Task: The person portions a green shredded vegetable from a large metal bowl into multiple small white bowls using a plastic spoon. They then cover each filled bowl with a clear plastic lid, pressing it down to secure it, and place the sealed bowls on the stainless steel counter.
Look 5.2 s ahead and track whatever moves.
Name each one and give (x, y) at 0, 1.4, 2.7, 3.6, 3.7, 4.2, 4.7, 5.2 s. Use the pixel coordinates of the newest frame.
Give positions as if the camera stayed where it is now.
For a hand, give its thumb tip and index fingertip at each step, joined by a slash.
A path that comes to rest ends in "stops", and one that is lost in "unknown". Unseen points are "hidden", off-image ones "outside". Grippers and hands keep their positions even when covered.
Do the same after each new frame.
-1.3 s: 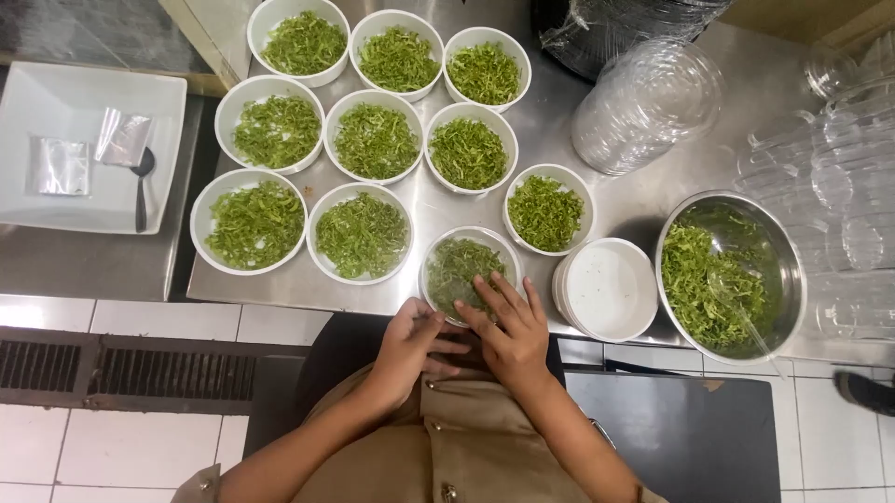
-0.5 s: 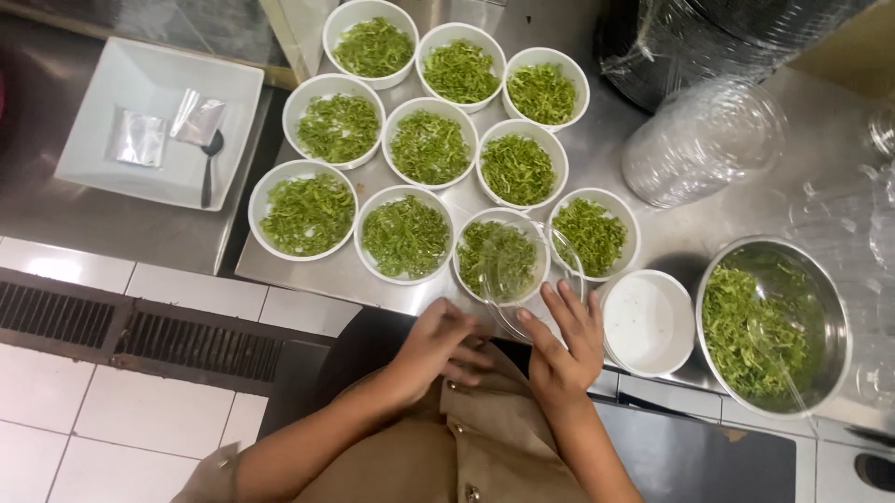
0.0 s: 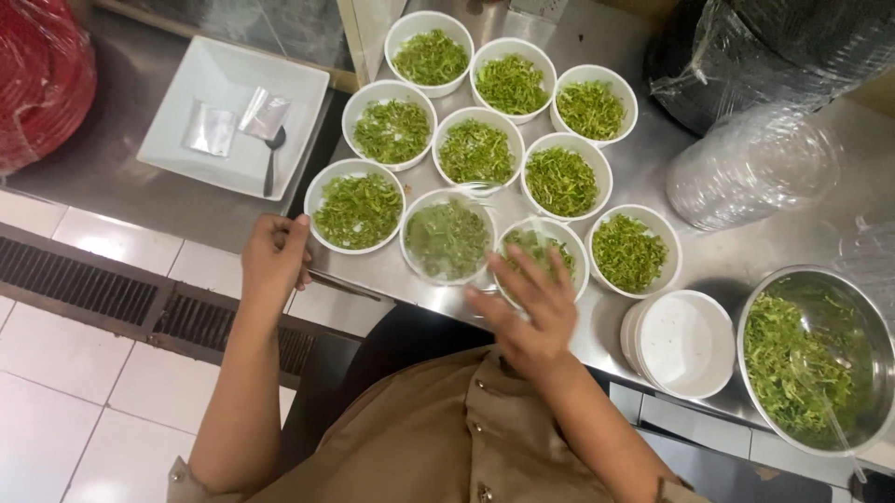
white bowl of shredded greens: (354, 207) (439, 255) (568, 340) (571, 318) (570, 335) (565, 288) (398, 294) (350, 222)
clear plastic lid: (468, 238) (446, 249) (582, 334) (584, 312) (583, 329) (576, 281) (400, 289) (349, 217)
left hand: (303, 218)/(300, 231) (368, 263)/(382, 212) (547, 292)/(574, 251) (536, 303)/(551, 245) (538, 304)/(567, 259) (532, 313)/(512, 231) (356, 278)/(372, 233) (313, 226)/(304, 187)
right hand: (490, 289)/(460, 292) (454, 318)/(425, 300) (608, 296)/(586, 255) (632, 297)/(617, 254) (615, 311)/(599, 267) (618, 300)/(630, 259) (432, 285)/(421, 235) (438, 103)/(442, 102)

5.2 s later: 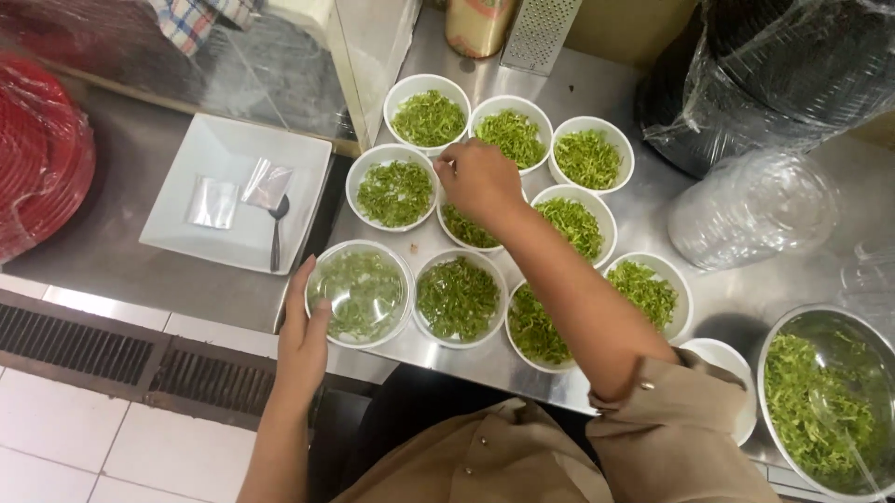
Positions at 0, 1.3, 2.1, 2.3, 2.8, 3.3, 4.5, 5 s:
white bowl of shredded greens: (358, 295) (354, 286) (382, 215) (390, 200) (396, 190) stops
clear plastic lid: (358, 293) (354, 285) (382, 214) (390, 198) (396, 188) stops
white bowl of shredded greens: (392, 187) (488, 206) (681, 465) (689, 479) (689, 491) (673, 465) (549, 393) (564, 383)
clear plastic lid: hidden hidden hidden hidden hidden hidden (757, 188) (789, 173)
left hand: (321, 303)/(309, 261) (347, 331)/(351, 302) (382, 262)/(380, 226) (390, 247)/(388, 211) (397, 236)/(394, 199) (490, 318)/(498, 267) (530, 371)/(520, 324) (541, 356)/(535, 312)
right hand: (438, 165)/(441, 163) (535, 177)/(545, 180) (742, 449)/(733, 446) (746, 458)/(742, 455) (753, 476)/(755, 475) (745, 451)/(756, 451) (784, 177)/(827, 168) (817, 166)/(847, 192)

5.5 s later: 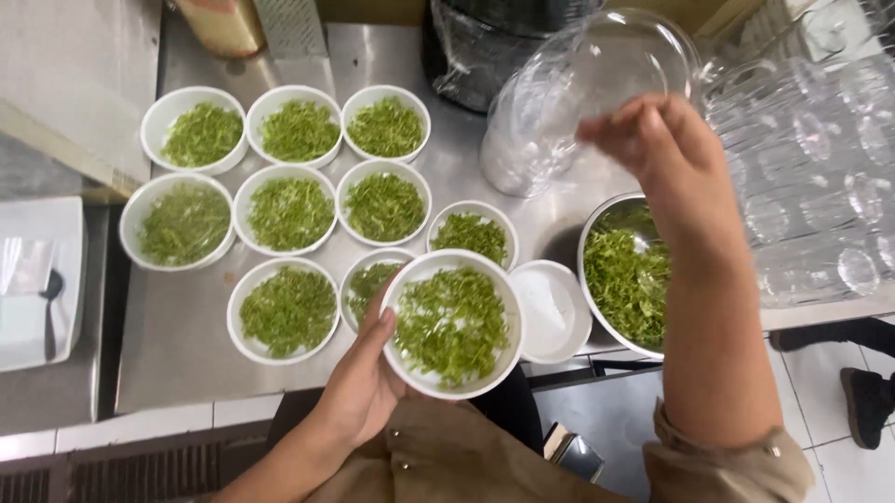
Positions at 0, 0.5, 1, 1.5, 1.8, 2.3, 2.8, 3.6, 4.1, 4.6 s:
white bowl of shredded greens: (452, 324) (462, 331) (459, 341) (450, 340) (461, 362) (434, 347) (458, 450) (390, 345) (457, 429) (404, 374)
clear plastic lid: (615, 84) (487, 313) (458, 344) (449, 338) (460, 359) (435, 344) (458, 449) (390, 342) (457, 427) (403, 373)
left hand: (390, 312)/(400, 271) (402, 320)/(422, 277) (379, 326)/(420, 285) (398, 338)/(408, 287) (414, 354)/(429, 303) (386, 356)/(389, 302) (415, 401)/(439, 336) (328, 343)/(309, 279) (406, 444)/(440, 364) (347, 364)/(363, 307)
right hand: (636, 121)/(608, 127) (512, 349)/(474, 330) (474, 398)/(441, 366) (443, 442)/(418, 378) (435, 395)/(416, 324) (478, 348)/(469, 293) (475, 392)/(440, 392) (438, 353)/(439, 293) (493, 406)/(455, 378) (455, 355)/(428, 308)

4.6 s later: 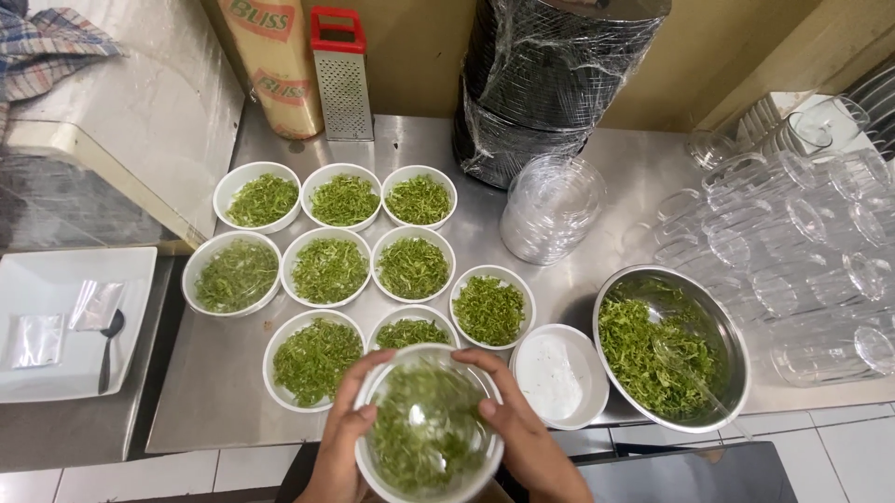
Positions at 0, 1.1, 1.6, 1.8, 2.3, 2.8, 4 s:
white bowl of shredded greens: (428, 423) (431, 442) (393, 393) (412, 399) (410, 439) (269, 435) (210, 395)
clear plastic lid: (428, 422) (431, 441) (393, 391) (412, 397) (410, 437) (268, 434) (209, 393)
left hand: (375, 410)/(392, 358) (390, 423)/(407, 378) (354, 398)/(341, 352) (376, 412)/(361, 349) (368, 437)/(367, 383) (224, 471)/(196, 442) (215, 425)/(205, 401)
right hand: (479, 403)/(454, 361) (480, 423)/(453, 380) (417, 440)/(456, 347) (447, 442)/(467, 347) (451, 446)/(440, 363) (289, 499)/(323, 376) (308, 291)/(276, 242)

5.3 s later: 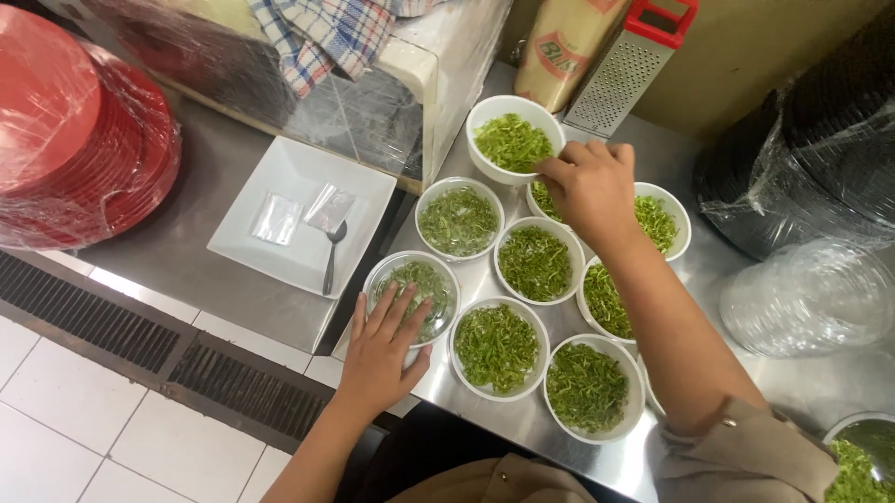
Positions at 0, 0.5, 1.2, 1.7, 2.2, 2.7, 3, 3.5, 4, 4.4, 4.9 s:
white bowl of shredded greens: (460, 219) (474, 197) (485, 182) (493, 184) (492, 174) stops
clear plastic lid: (460, 218) (474, 196) (485, 181) (493, 183) (493, 172) stops
white bowl of shredded greens: (411, 298) (428, 273) (434, 252) (438, 249) (440, 244) (440, 244) (444, 244) (447, 241) stops
clear plastic lid: (411, 296) (428, 272) (434, 251) (438, 247) (440, 243) (440, 243) (444, 243) (448, 240) stops
white bowl of shredded greens: (513, 140) (644, 212) (717, 392) (740, 418) (753, 429) (762, 438) (764, 435) (767, 446) (779, 452) (779, 449) (625, 448)
left hand: (429, 344)/(433, 301) (446, 318)/(449, 279) (452, 299)/(456, 258) (484, 263)/(491, 229) (500, 237)/(505, 204) (501, 232)/(507, 198) (472, 274)/(468, 239) (478, 277)/(471, 240) (589, 258)/(584, 225) (611, 280)/(602, 236) (594, 433)/(589, 374)
right hand: (543, 174)/(543, 172) (680, 267)/(682, 268) (777, 468)/(755, 465) (783, 499)/(773, 495) outside outside outside outside outside outside outside/(669, 499)

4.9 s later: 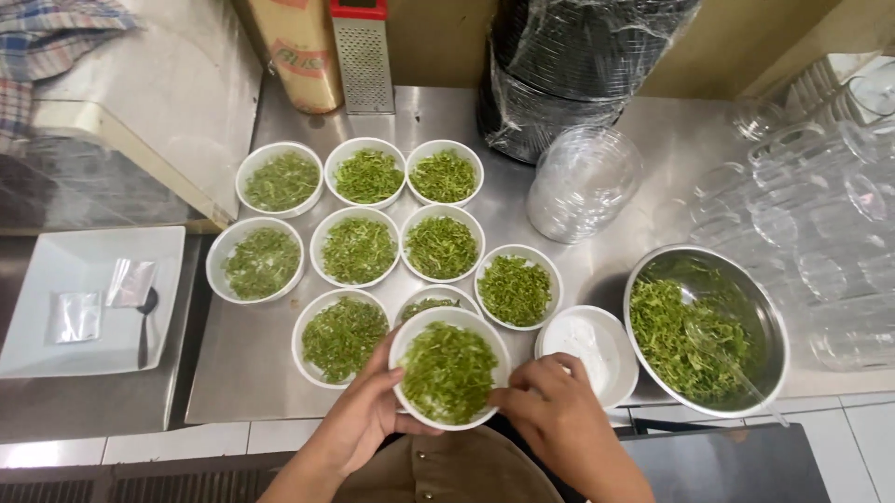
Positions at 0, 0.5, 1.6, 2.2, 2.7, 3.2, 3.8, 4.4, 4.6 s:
white bowl of shredded greens: (449, 369) (446, 380) (461, 383) (451, 378) (450, 376) (442, 382) (438, 380) (470, 425) (481, 424)
clear plastic lid: hidden (596, 165) (609, 142) (529, 300) (453, 374) (444, 380) (441, 377) (470, 424) (481, 423)
left hand: (406, 369)/(411, 322) (397, 390)/(398, 339) (412, 387)/(414, 337) (393, 370)/(403, 332) (387, 369)/(403, 329) (385, 372)/(398, 333) (398, 378)/(387, 326) (437, 402)/(460, 361) (448, 391)/(458, 336)
right hand: (499, 403)/(492, 393) (600, 180)/(640, 138) (633, 130)/(646, 114) (574, 318)/(545, 307) (475, 416)/(441, 418) (447, 442)/(427, 422) (451, 463)/(447, 367) (488, 404)/(471, 343) (491, 392)/(468, 347)

